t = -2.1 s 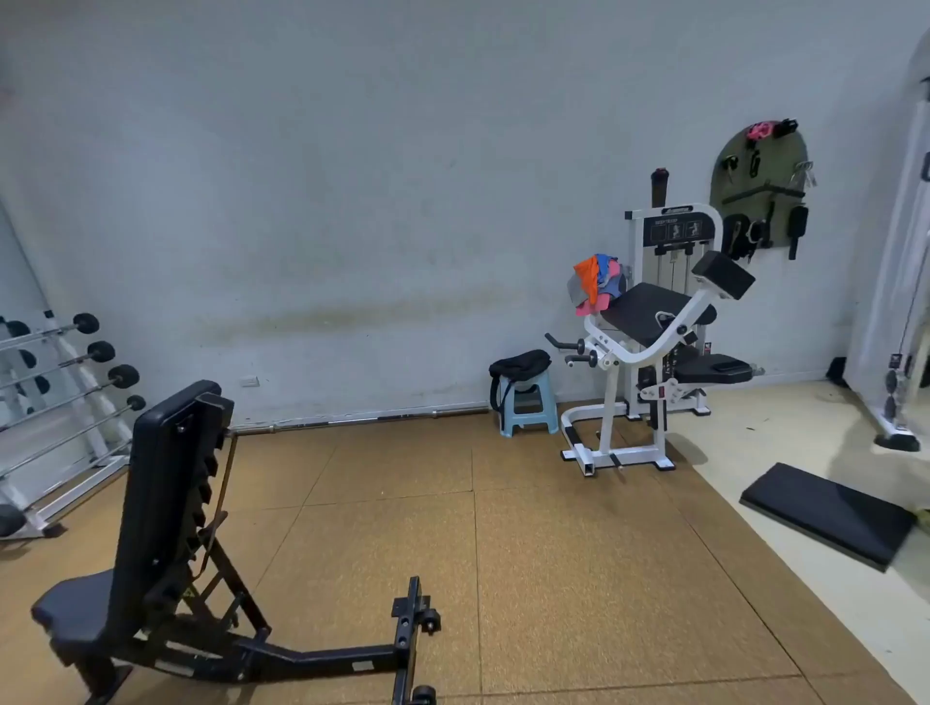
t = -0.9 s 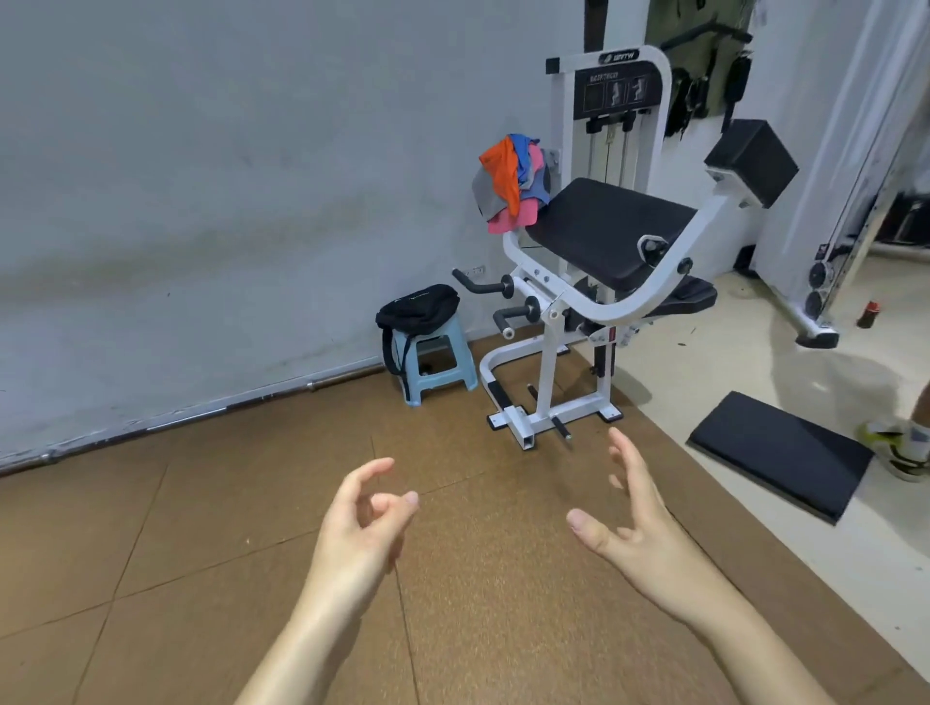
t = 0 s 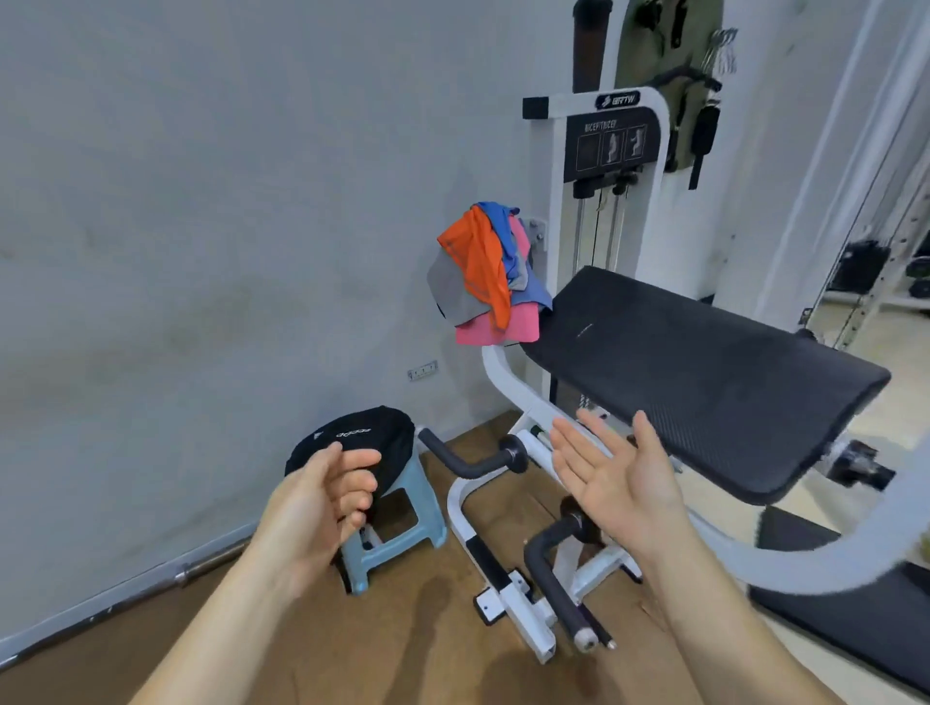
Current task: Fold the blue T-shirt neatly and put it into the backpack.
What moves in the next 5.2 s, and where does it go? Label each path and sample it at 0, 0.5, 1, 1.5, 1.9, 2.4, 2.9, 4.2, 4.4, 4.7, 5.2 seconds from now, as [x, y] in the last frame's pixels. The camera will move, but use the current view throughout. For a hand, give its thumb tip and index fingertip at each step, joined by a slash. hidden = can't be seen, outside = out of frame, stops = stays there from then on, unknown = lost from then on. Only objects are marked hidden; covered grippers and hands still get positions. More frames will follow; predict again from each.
blue T-shirt with pink seams: [503, 233] [503, 233] [503, 233] [497, 217] [506, 208] [497, 216] [483, 191] [529, 371] [527, 372] [580, 363] [599, 378]
left hand: [345, 450]/[381, 460] [394, 295]/[400, 285] [438, 235]/[460, 224] [465, 221]/[477, 209] [469, 214]/[478, 220] [468, 180]/[472, 175] [454, 153]/[444, 160] [497, 363]/[504, 360] [504, 319]/[503, 329] [559, 272]/[562, 272] [607, 332]/[620, 322]
right hand: [632, 413]/[577, 418] [541, 280]/[517, 291] [505, 222]/[507, 233] [489, 242]/[493, 242] [521, 180]/[512, 175] [485, 216]/[486, 220] [496, 155]/[479, 147] [572, 299]/[558, 298] [624, 343]/[617, 334] [659, 389]/[651, 376] [634, 301]/[635, 321]

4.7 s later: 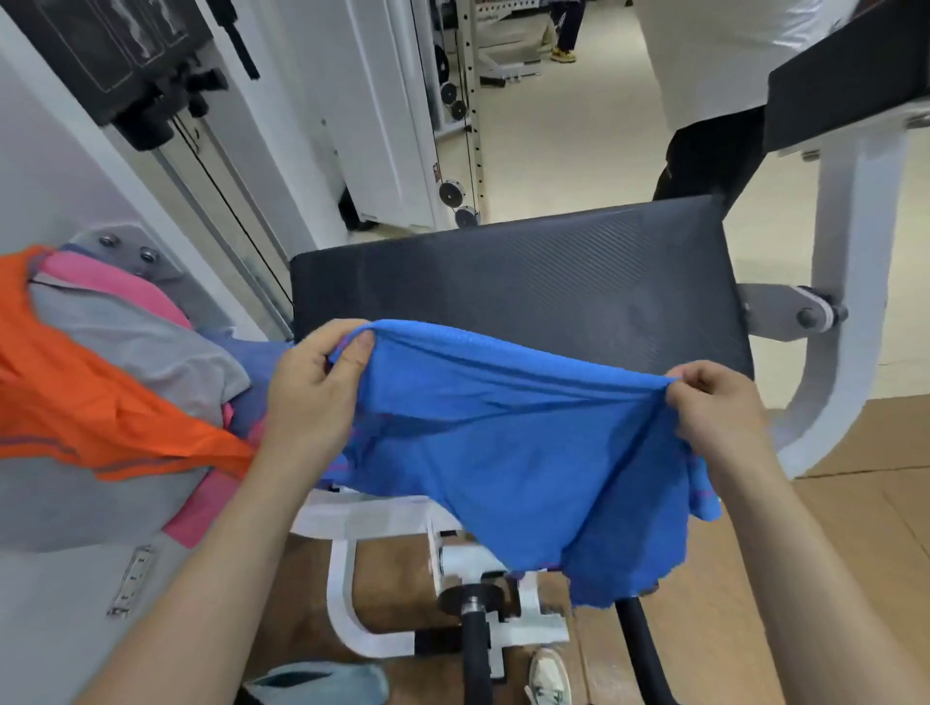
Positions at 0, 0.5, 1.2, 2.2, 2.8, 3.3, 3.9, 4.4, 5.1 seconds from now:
blue T-shirt with pink seams: [530, 443] [567, 407] [549, 387] [489, 368] [502, 377] [506, 381] [498, 378] [498, 319] [494, 291]
left hand: [373, 332]/[389, 331] [522, 365]/[516, 332] [392, 311]/[386, 329] [410, 309]/[399, 274] [393, 408]/[403, 397] [434, 363]/[447, 343] [406, 341]/[398, 317] [404, 243]/[404, 243] [429, 234]/[426, 210]
right hand: [674, 395]/[661, 388] [525, 290]/[533, 316] [564, 282]/[563, 293] [542, 370]/[535, 344] [623, 286]/[621, 278] [534, 397]/[516, 332] [544, 313]/[528, 297] [610, 217]/[612, 215] [584, 202]/[596, 178]

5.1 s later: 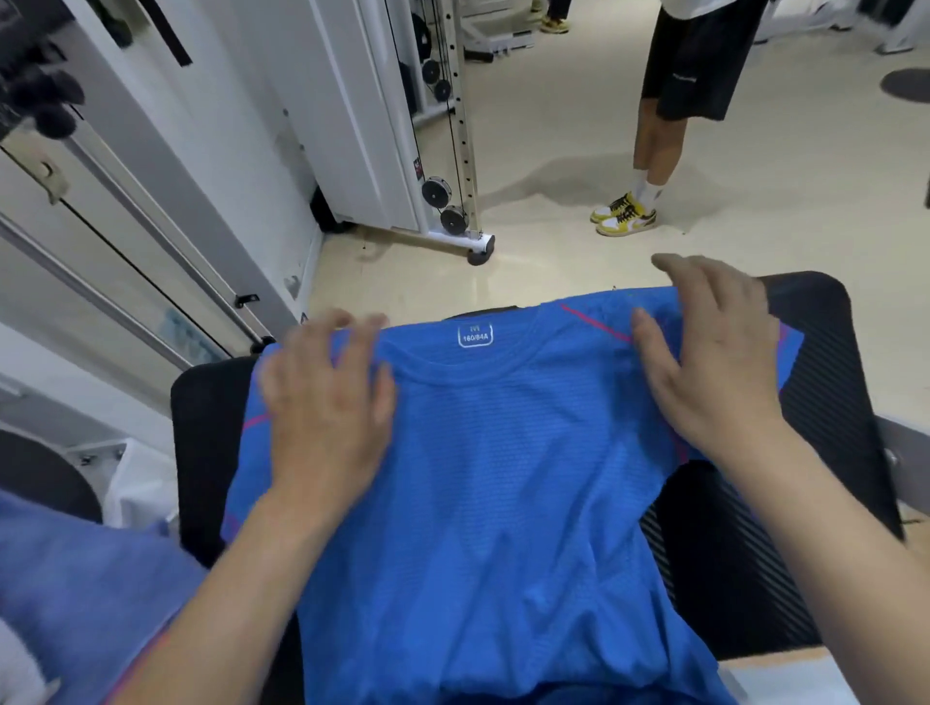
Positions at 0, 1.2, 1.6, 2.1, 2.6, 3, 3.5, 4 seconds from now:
blue T-shirt with pink seams: [494, 501] [507, 563] [515, 586] [526, 565] [512, 533] [516, 532] [520, 579] [520, 608]
left hand: [383, 365]/[377, 322] outside outside [688, 506]/[683, 390] [611, 624]/[610, 582] outside outside outside
right hand: [642, 311]/[659, 265] outside outside outside outside outside outside outside

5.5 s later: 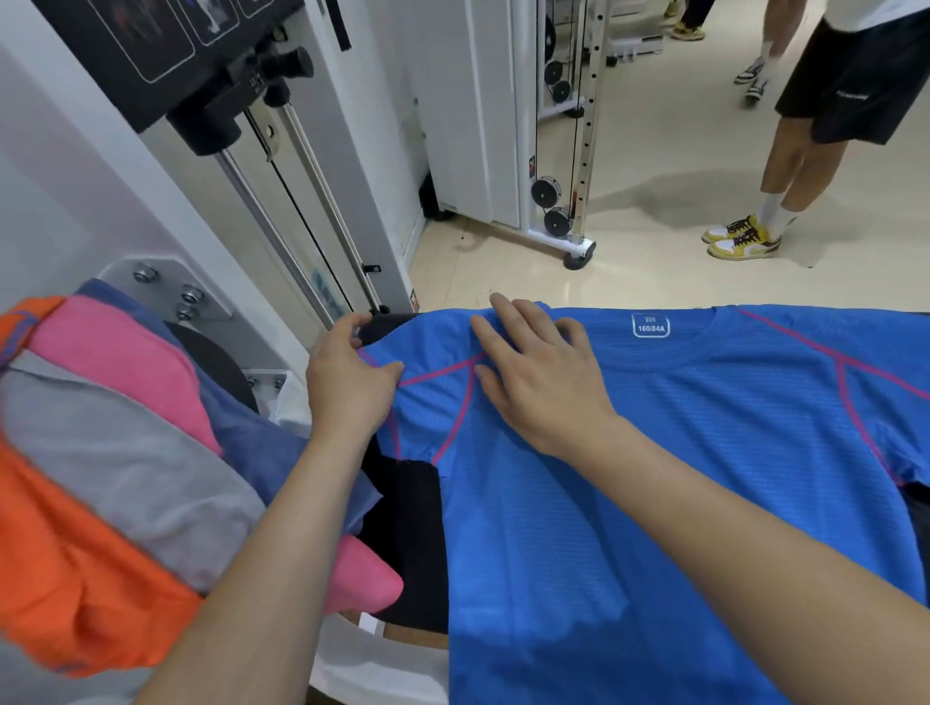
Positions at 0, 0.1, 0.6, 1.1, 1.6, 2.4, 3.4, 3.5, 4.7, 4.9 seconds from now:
blue T-shirt with pink seams: [668, 531] [663, 528] [660, 522] [666, 522] [667, 526] [632, 548] [647, 541] [651, 539] [651, 572] [651, 572]
left hand: [398, 360]/[368, 311] [395, 360]/[377, 326] [428, 334]/[441, 295] [478, 386]/[470, 344] [442, 371]/[431, 342] [528, 423]/[509, 354] outside [902, 445]/[895, 397] [643, 650]/[673, 641] outside
right hand: [484, 365]/[489, 328] [474, 377]/[483, 327] [494, 339]/[491, 298] [501, 382]/[515, 321] [498, 400]/[490, 364] [919, 460]/outside outside outside outside outside

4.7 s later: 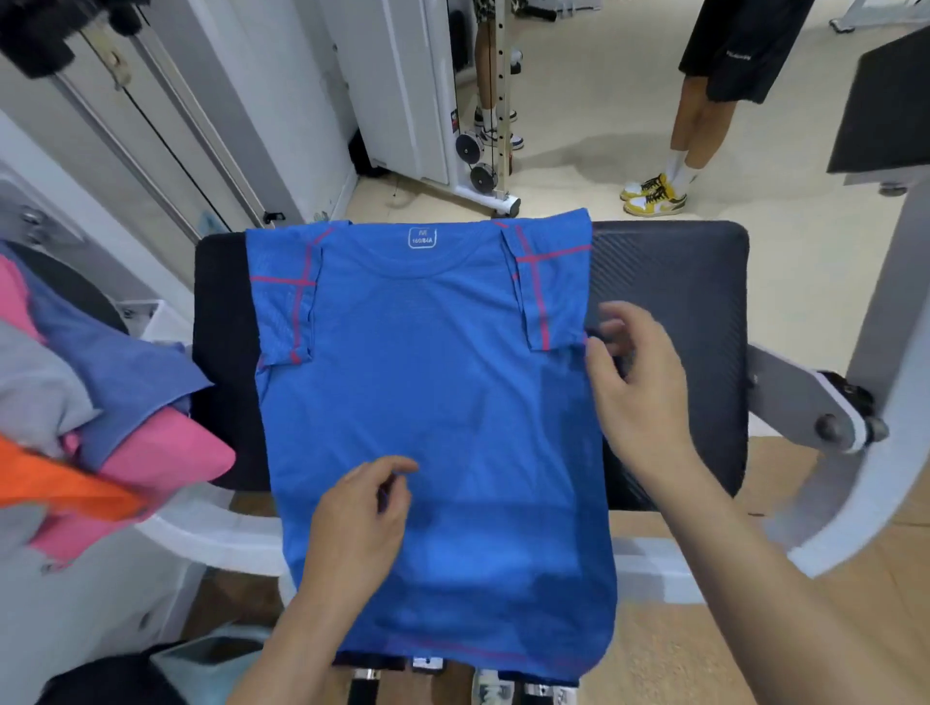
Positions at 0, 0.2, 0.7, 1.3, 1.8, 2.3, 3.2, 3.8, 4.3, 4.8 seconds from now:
blue T-shirt with pink seams: [436, 436] [436, 436] [438, 424] [425, 447] [425, 432] [414, 393] [435, 344] [434, 345] [429, 335] [428, 335]
left hand: [398, 479]/[419, 470] [347, 584]/[355, 580] [314, 629]/[314, 617] [291, 639]/[298, 629] [198, 642]/[260, 602] [201, 482]/[166, 529] [232, 208]/[250, 219] [242, 205]/[235, 219] [273, 397]/[246, 376] [273, 413]/[256, 420]
right hand: [590, 341]/[592, 309] [579, 527]/[593, 503] [579, 645]/[614, 633] [596, 655]/[612, 656] [653, 658]/[607, 606] [618, 463]/[624, 497] [591, 184]/[601, 197] [587, 182]/[601, 207] [574, 407]/[595, 402] [580, 414]/[586, 428]

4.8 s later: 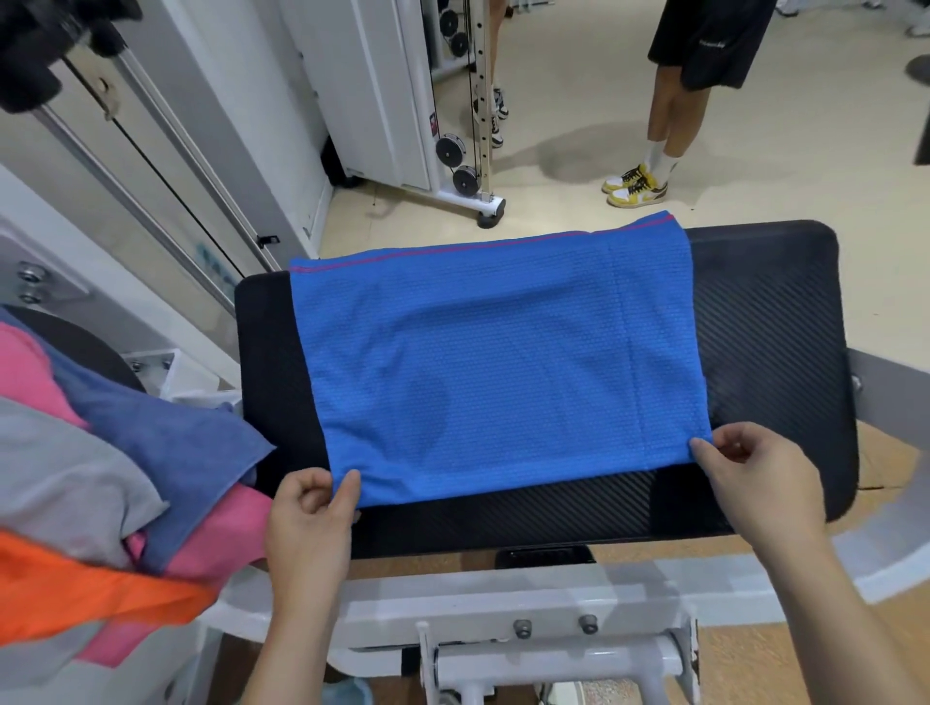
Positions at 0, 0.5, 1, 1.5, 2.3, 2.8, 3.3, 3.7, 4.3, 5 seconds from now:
blue T-shirt with pink seams: [506, 363] [502, 380] [504, 421] [509, 426] [515, 417] [530, 409] [552, 411] [600, 403] [601, 401] [609, 405]
left hand: [354, 469]/[337, 479] [345, 490]/[353, 429] [347, 503]/[345, 421] [364, 327]/[359, 299] [358, 312]/[344, 317] [381, 320]/[416, 307] [447, 295]/[444, 295] [591, 257]/[578, 263] [670, 267]/[645, 255] [688, 268]/[659, 259]
right hand: [692, 435]/[701, 450] [700, 473]/[711, 444] [695, 525]/[679, 443] [654, 313]/[650, 269] [470, 359]/[469, 313] [377, 356]/[392, 325] [417, 353]/[424, 355] [538, 406]/[543, 425] [652, 440]/[672, 439] [684, 476]/[705, 493]

